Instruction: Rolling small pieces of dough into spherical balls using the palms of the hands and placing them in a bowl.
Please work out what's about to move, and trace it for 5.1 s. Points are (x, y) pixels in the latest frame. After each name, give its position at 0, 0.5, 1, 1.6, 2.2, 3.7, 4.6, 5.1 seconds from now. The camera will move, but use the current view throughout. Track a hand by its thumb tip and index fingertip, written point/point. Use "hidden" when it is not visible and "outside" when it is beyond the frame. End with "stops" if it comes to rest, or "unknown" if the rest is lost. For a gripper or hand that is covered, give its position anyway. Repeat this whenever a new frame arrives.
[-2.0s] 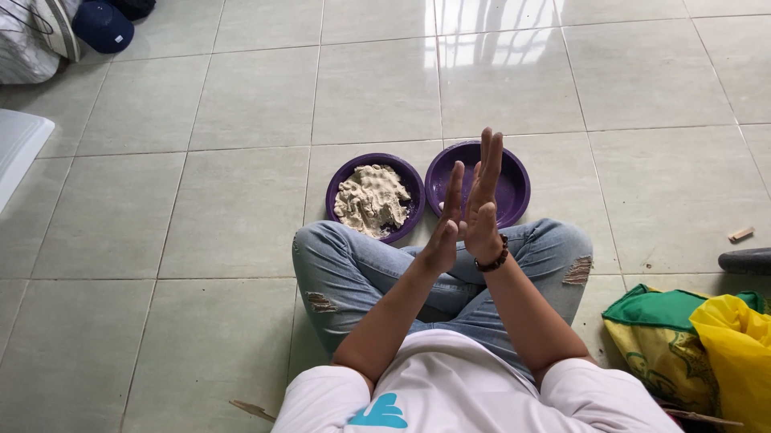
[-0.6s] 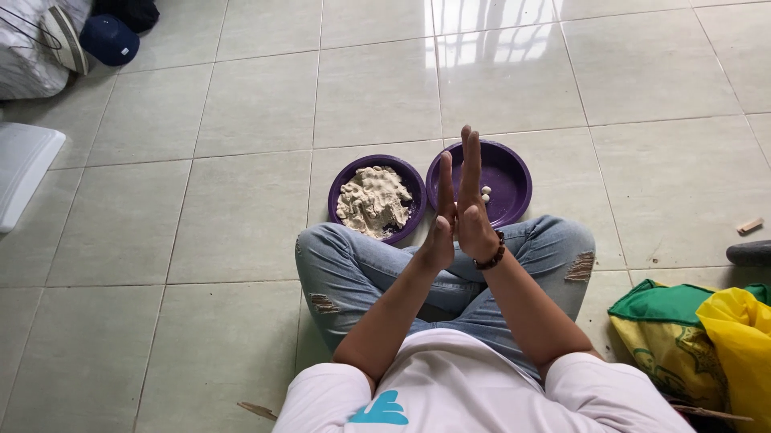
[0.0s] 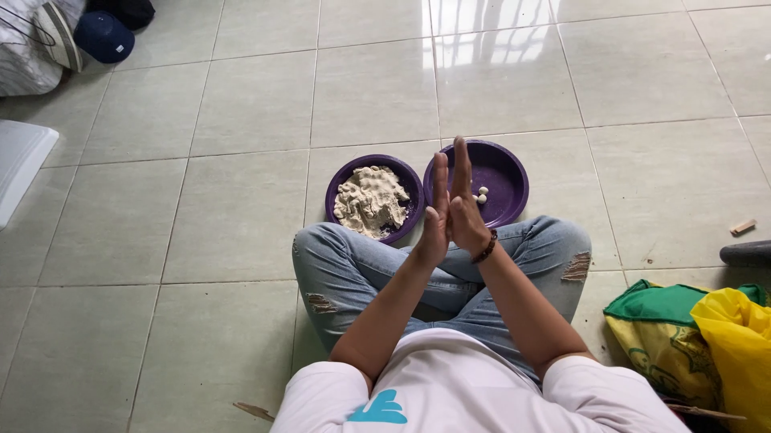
small white dough ball: hidden hidden (432, 203) (481, 182) (490, 188) stops
small white dough ball: hidden hidden hidden hidden hidden hidden (385, 210) (392, 187)
left hand: (420, 202)/(455, 176) (392, 195)/(434, 173) (395, 185)/(444, 177) (416, 165)/(404, 158) (386, 210)/(384, 195) (381, 201)/(382, 204) (369, 198)/(374, 197) (367, 184)/(363, 180)
right hand: (454, 208)/(455, 147) (435, 206)/(440, 159) (472, 175)/(460, 170) (478, 182)/(475, 185) (418, 199)/(413, 198) (394, 212)/(394, 208) (392, 211)/(390, 207) (391, 193)/(391, 188)

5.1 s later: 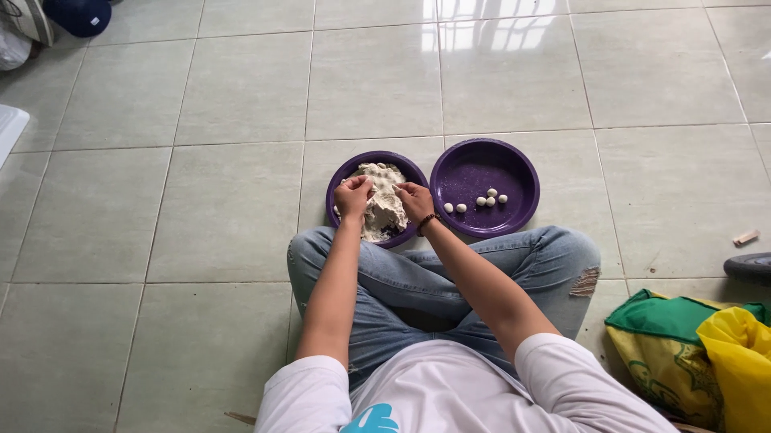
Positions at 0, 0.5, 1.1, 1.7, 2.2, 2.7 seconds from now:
small white dough ball: (396, 186) (394, 196) (398, 192) (417, 197) (440, 203) hidden
left hand: (371, 184)/(366, 179) (391, 185)/(392, 189) (396, 186)/(399, 188) (417, 189)/(445, 177) (413, 182)/(447, 149) (422, 189)/(449, 143)
right hand: (395, 194)/(395, 188) (397, 203)/(395, 189) (397, 196)/(407, 180) (425, 196)/(437, 146) (467, 207)/(451, 148) (473, 202)/(477, 132)

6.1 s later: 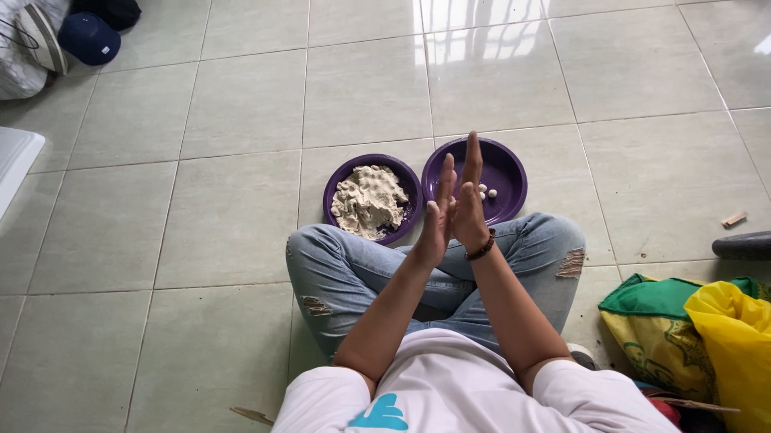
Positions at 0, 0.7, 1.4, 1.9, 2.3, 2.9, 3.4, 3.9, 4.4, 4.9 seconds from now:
small white dough ball: (452, 204) (443, 203) (434, 201) (429, 211) (435, 206) (434, 206) (432, 206) (438, 203) stops
left hand: (428, 201)/(447, 153) (410, 185)/(421, 138) (402, 195)/(418, 140) (404, 190)/(417, 137) (407, 184)/(415, 132) (411, 176)/(417, 130) (414, 200)/(422, 142) (417, 191)/(420, 134) (413, 195)/(420, 140) (421, 202)/(430, 149)

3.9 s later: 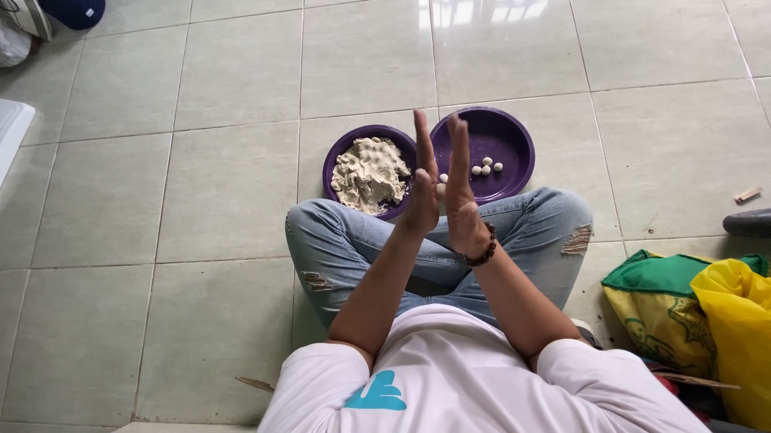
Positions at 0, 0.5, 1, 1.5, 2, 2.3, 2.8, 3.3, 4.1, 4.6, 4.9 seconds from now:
small white dough ball: (441, 189) (444, 190) (447, 188) (449, 194) (455, 203) (446, 200) (453, 203) (449, 200) (454, 208) (455, 209) (435, 208)
left hand: (419, 176)/(423, 116) (415, 181)/(423, 122) (424, 188)/(433, 131) (426, 222)/(436, 137) (426, 207)/(441, 144) (425, 192)/(429, 141) (428, 199)/(438, 151) (424, 195)/(435, 147) (439, 200)/(442, 140) (442, 183)/(453, 141) (406, 178)/(419, 129)
right hand: (479, 201)/(469, 131) (477, 181)/(466, 114) (477, 180)/(466, 112) (473, 170)/(463, 102) (477, 189)/(462, 127) (470, 193)/(454, 126) (475, 186)/(461, 121) (463, 202)/(460, 120) (480, 208)/(477, 137) unknown

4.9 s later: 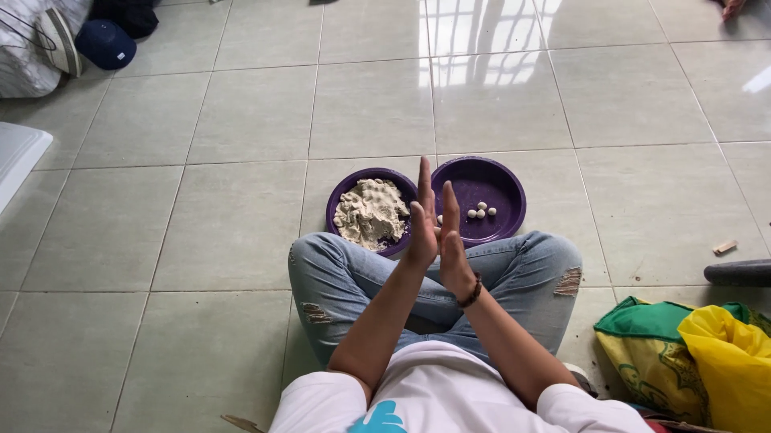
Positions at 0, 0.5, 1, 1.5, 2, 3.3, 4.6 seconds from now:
left hand: (413, 201)/(426, 159) (427, 205)/(428, 166) (428, 212)/(433, 166) (437, 206)/(431, 164) (444, 212)/(438, 169) (422, 221)/(430, 164) (425, 213)/(427, 160)

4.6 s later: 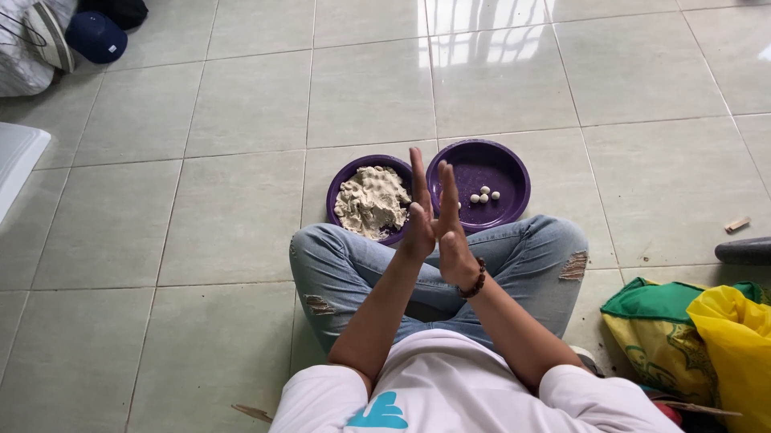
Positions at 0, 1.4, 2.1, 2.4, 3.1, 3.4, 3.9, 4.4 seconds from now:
small white dough ball: hidden hidden (447, 212) (445, 225) (446, 227) (459, 229) (453, 221) (456, 215)
left hand: (417, 204)/(419, 148) (415, 199)/(421, 144) (418, 226)/(430, 157) (424, 216)/(435, 158) (422, 233)/(430, 159) (435, 237)/(446, 166) (433, 224)/(436, 157) (439, 215)/(442, 156)
right hand: (456, 235)/(467, 158) (447, 238)/(442, 171) (465, 220)/(461, 153) (462, 240)/(460, 164) (464, 242)/(458, 170) (472, 231)/(473, 148) (473, 197)/(469, 138) (478, 194)/(475, 135)

